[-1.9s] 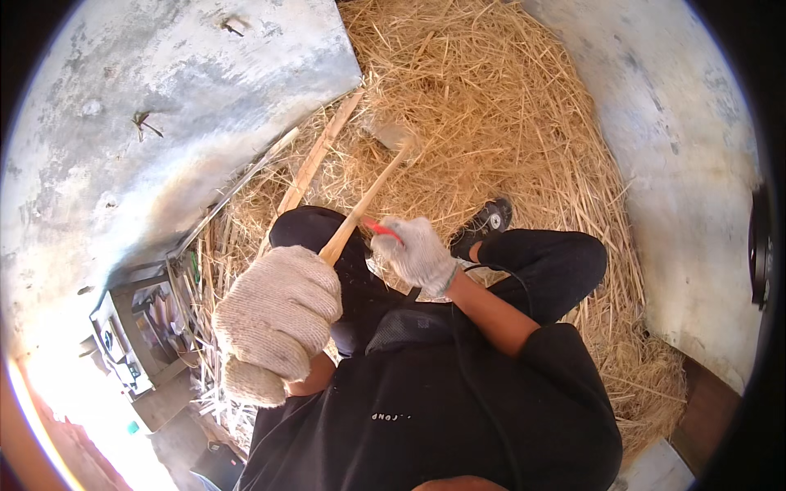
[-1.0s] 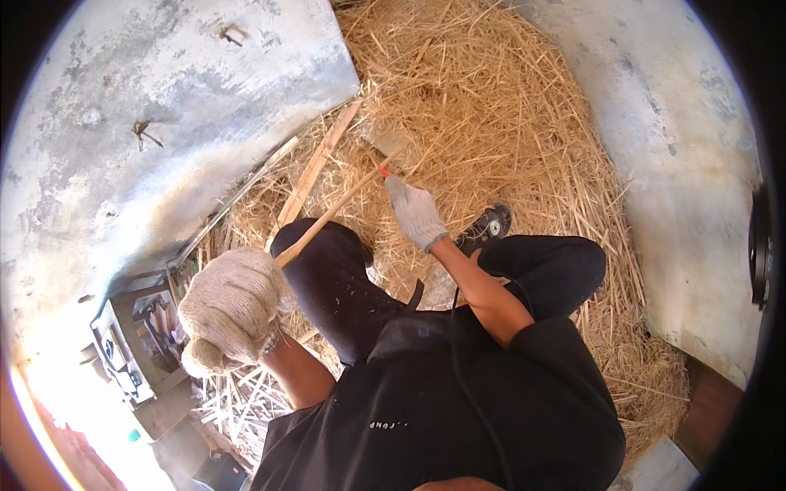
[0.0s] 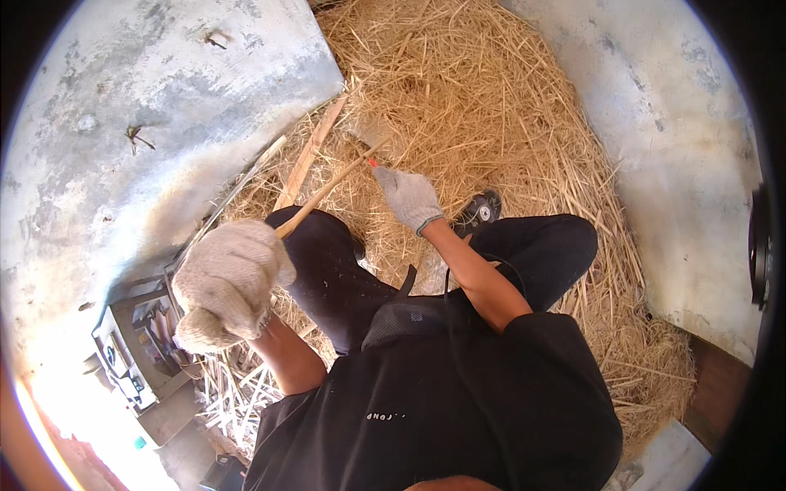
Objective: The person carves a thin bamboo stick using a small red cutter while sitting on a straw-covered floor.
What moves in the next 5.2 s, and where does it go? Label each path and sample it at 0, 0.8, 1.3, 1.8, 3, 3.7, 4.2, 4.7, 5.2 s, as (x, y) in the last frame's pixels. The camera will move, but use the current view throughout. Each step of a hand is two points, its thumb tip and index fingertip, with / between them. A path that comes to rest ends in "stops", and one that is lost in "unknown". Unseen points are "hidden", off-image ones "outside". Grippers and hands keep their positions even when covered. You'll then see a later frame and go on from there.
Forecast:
thin bamboo stick: (322, 194) (334, 181) (320, 178) (325, 189) (309, 179) (313, 174) (305, 178) stops
small red cutter: (372, 162) (388, 155) (389, 156) (408, 155) (374, 168) (354, 187) (348, 203) (335, 197) (351, 192)
left hand: (197, 330)/(245, 321) (209, 345)/(255, 329) (189, 323)/(246, 321) (215, 345)/(262, 329) (155, 303)/(228, 315) (165, 309)/(244, 314) (165, 306)/(243, 313) (169, 312)/(241, 314) (170, 317)/(242, 318)
right hand: (380, 171)/(392, 185) (391, 159)/(402, 177) (390, 159)/(400, 173) (412, 165)/(423, 178) (377, 175)/(387, 198) (359, 194)/(371, 218) (351, 204)/(369, 227) (341, 204)/(355, 219) (360, 193)/(364, 210)

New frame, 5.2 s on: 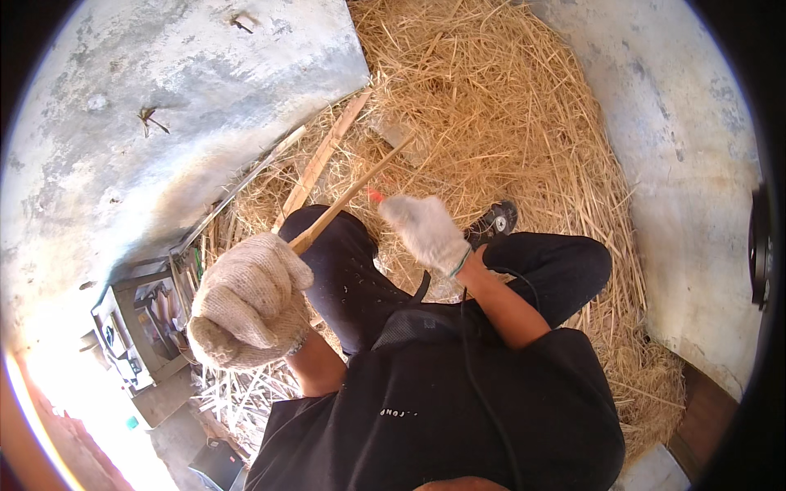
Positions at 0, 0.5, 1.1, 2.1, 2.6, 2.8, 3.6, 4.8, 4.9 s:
thin bamboo stick: (344, 200) (361, 205) (341, 205) (355, 189) (324, 201) (339, 215) (356, 200) (347, 180) (348, 180)
small red cutter: (376, 198) (422, 162) (354, 228) (380, 197) (357, 180) (451, 181) (382, 192) (390, 163) (363, 190)
left hand: (191, 340)/(267, 338) (233, 378)/(294, 355) (207, 353)/(277, 340) (199, 338)/(274, 332) (165, 310)/(228, 319) (192, 347)/(250, 336) (214, 363)/(272, 335) (167, 312)/(256, 325) (168, 312)/(260, 319)
right hand: (387, 202)/(386, 216) (426, 158)/(440, 182) (371, 240)/(372, 248) (392, 200)/(396, 219) (362, 192)/(370, 192) (447, 177)/(453, 197) (386, 201)/(392, 203) (396, 170)/(403, 201) (374, 194)/(381, 221)

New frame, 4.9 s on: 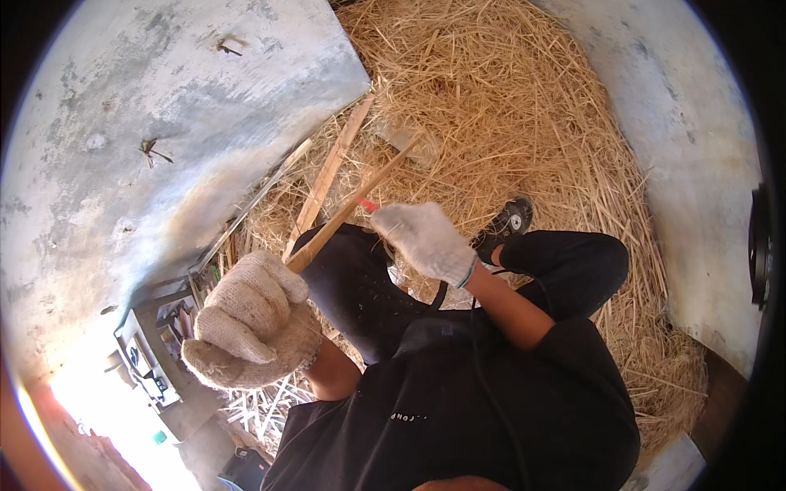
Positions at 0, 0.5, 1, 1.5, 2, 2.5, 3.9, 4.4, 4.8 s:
thin bamboo stick: (345, 212) (345, 208) (368, 212) (362, 208) (363, 202) (362, 194) (378, 198) (364, 202) (368, 205)
small red cutter: (370, 206) (381, 190) (460, 176) (424, 171) (433, 169) (430, 153) (397, 199) (386, 178) (421, 163)
left hand: (183, 357)/(270, 356) (178, 350)/(260, 358) (210, 371)/(296, 359) (199, 376)/(281, 362) (194, 368)/(279, 356) (179, 356)/(268, 351) (215, 383)/(288, 362) (192, 352)/(280, 350) (199, 365)/(290, 347)
right hand: (380, 212)/(391, 235) (390, 190)/(396, 209) (459, 165)/(472, 190) (423, 175)/(435, 196) (436, 167)/(444, 185) (429, 154)/(436, 177) (402, 205)/(410, 217) (395, 187)/(402, 208) (425, 171)/(430, 186)

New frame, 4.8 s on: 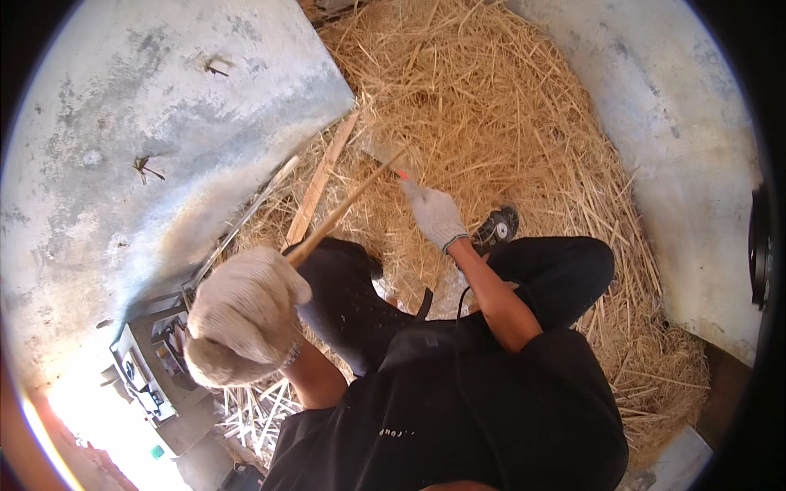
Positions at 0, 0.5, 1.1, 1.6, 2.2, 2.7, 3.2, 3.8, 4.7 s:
thin bamboo stick: (334, 217) (341, 207) (333, 201) (339, 201) (333, 201) (346, 205) (330, 244) (326, 221) (325, 237)
small red cutter: (402, 176) (410, 173) (396, 164) (411, 159) (394, 167) (409, 170) (408, 172) (362, 251) (368, 235)
left hand: (184, 361)/(268, 349) (175, 352)/(262, 348) (158, 332)/(235, 342) (170, 343)/(247, 350) (157, 329)/(235, 343) (172, 345)/(255, 347) (180, 394)/(266, 377) (153, 395)/(241, 350) (181, 423)/(291, 378)
right hand: (405, 183)/(413, 197) (414, 175)/(425, 206) (404, 174)/(403, 184) (412, 172)/(414, 184) (406, 170)/(410, 191) (412, 168)/(419, 188) (409, 193)/(416, 202) (369, 268)/(378, 269) (375, 251)/(377, 246)

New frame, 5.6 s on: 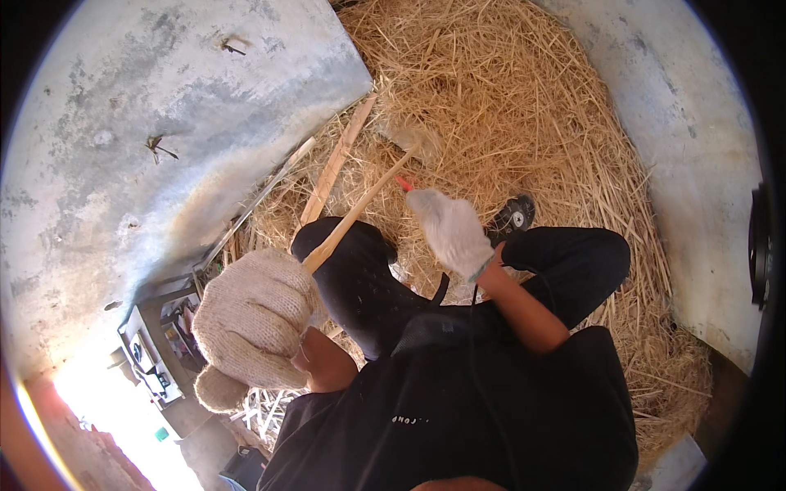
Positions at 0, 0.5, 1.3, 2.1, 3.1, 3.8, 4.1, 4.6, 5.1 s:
thin bamboo stick: (351, 217) (353, 206) (348, 206) (344, 196) (357, 188) (321, 213) (356, 234) (371, 222) (360, 222)
small red cutter: (404, 184) (417, 192) (364, 219) (424, 171) (429, 158) (358, 215) (425, 184) (441, 195) (417, 182)
left hand: (198, 411)/(304, 380) (167, 368)/(284, 356) (162, 344)/(252, 341) (156, 356)/(255, 349) (169, 363)/(263, 346) (144, 339)/(235, 338) (210, 399)/(311, 366) (208, 405)/(304, 366) (241, 411)/(314, 375)
right hand: (413, 209)/(421, 207) (425, 208)/(430, 222) (382, 221)/(388, 237) (428, 180)/(435, 195) (430, 164)/(441, 179) (370, 237)/(376, 239) (427, 196)/(436, 210) (441, 195)/(456, 217) (421, 193)/(431, 203)

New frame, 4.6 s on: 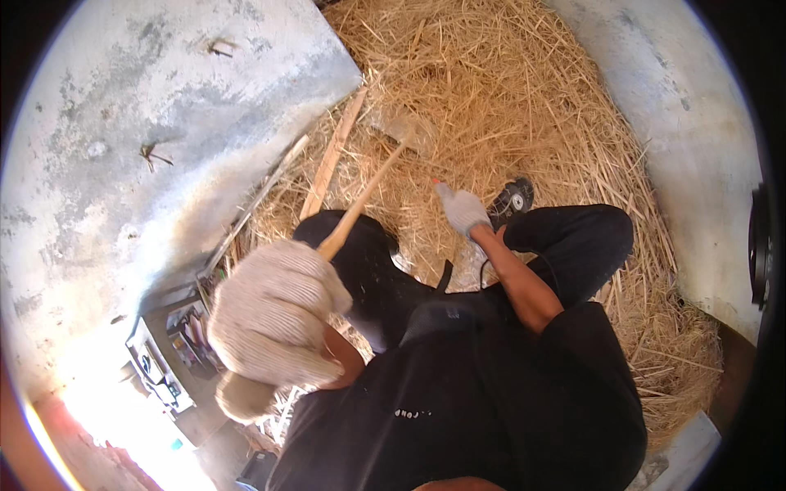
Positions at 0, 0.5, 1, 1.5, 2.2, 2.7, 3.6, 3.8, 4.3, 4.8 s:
thin bamboo stick: (360, 204) (349, 205) (343, 200) (343, 164) (313, 176) (342, 211) (353, 181) (356, 179) (350, 177) (340, 162)
small red cutter: (436, 182) (410, 169) (442, 170) (421, 169) (382, 153) (401, 163) (361, 176) (410, 160) (404, 157) (432, 163)
left hand: (205, 401)/(303, 357) (240, 406)/(315, 367) (194, 393)/(314, 358) (242, 333)/(271, 339) (125, 294)/(214, 311) (169, 359)/(286, 342) (139, 334)/(261, 322) (143, 338)/(262, 324) (130, 311)/(238, 297) (112, 289)/(206, 278)
right hand: (436, 182)/(453, 203) (415, 181)/(426, 190) (440, 172)/(452, 193) (424, 178)/(440, 187) (383, 162)/(401, 173) (404, 175)/(411, 187) (371, 186)/(381, 203) (401, 167)/(414, 189) (399, 162)/(408, 171) (430, 166)/(434, 174)

